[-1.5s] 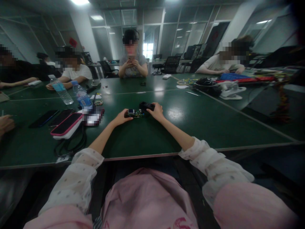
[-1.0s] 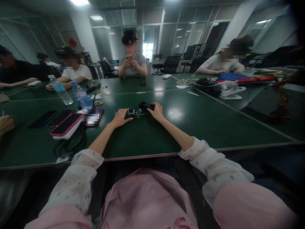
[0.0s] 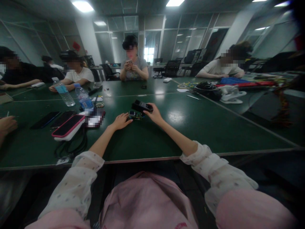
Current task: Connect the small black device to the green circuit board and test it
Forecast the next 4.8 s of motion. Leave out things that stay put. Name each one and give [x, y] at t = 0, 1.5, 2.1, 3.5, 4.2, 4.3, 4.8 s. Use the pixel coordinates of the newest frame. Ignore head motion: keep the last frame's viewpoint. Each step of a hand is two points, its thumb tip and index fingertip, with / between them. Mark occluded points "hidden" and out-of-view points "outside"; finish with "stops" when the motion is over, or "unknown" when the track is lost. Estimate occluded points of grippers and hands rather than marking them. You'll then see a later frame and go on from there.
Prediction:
small black device: [142, 107] [138, 118] stops
left hand: [132, 121]/[131, 115] [131, 113]/[132, 113] [131, 113]/[133, 114] [130, 112]/[134, 114] [128, 110]/[132, 112] [126, 109]/[131, 111] [126, 119]/[128, 115]
right hand: [144, 111]/[147, 104] [140, 120]/[139, 114] [141, 116]/[140, 113] [141, 114]/[140, 114] [141, 116]/[140, 112] [140, 119]/[140, 112] [140, 121]/[140, 113]

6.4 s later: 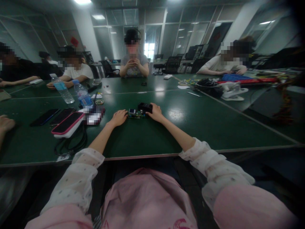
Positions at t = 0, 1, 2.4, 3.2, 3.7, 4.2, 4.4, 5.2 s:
small black device: [145, 107] [146, 107] [137, 113] [137, 112] [137, 111] [139, 108] [143, 103] [145, 108]
left hand: [127, 115]/[128, 112] [127, 115]/[128, 111] [125, 106]/[127, 105] [133, 116]/[133, 111] [132, 114]/[132, 108] [130, 109]/[130, 102] [127, 107]/[128, 101] [127, 115]/[128, 112]
right hand: [147, 113]/[150, 103] [148, 110]/[150, 104] [141, 118]/[141, 109] [142, 116]/[142, 108] [142, 114]/[142, 107] [144, 111]/[144, 103] [146, 107]/[148, 101] [147, 111]/[151, 103]

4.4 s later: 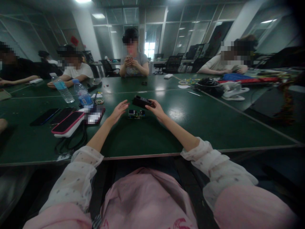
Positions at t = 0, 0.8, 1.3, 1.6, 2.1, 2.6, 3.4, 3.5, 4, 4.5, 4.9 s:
small black device: [142, 102] [145, 107] [145, 107] [145, 107] [141, 104] [137, 112] stops
left hand: [127, 106]/[127, 101] [127, 114]/[128, 111] [128, 115]/[128, 111] [128, 115]/[129, 111] [126, 104]/[127, 101] [132, 113]/[132, 107] stops
right hand: [146, 106]/[148, 100] [147, 110]/[151, 102] [147, 110]/[150, 103] [148, 110]/[150, 104] [145, 108]/[146, 101] [142, 117]/[142, 109] [142, 117]/[142, 109] [142, 116]/[143, 109] [143, 115]/[143, 108] stops

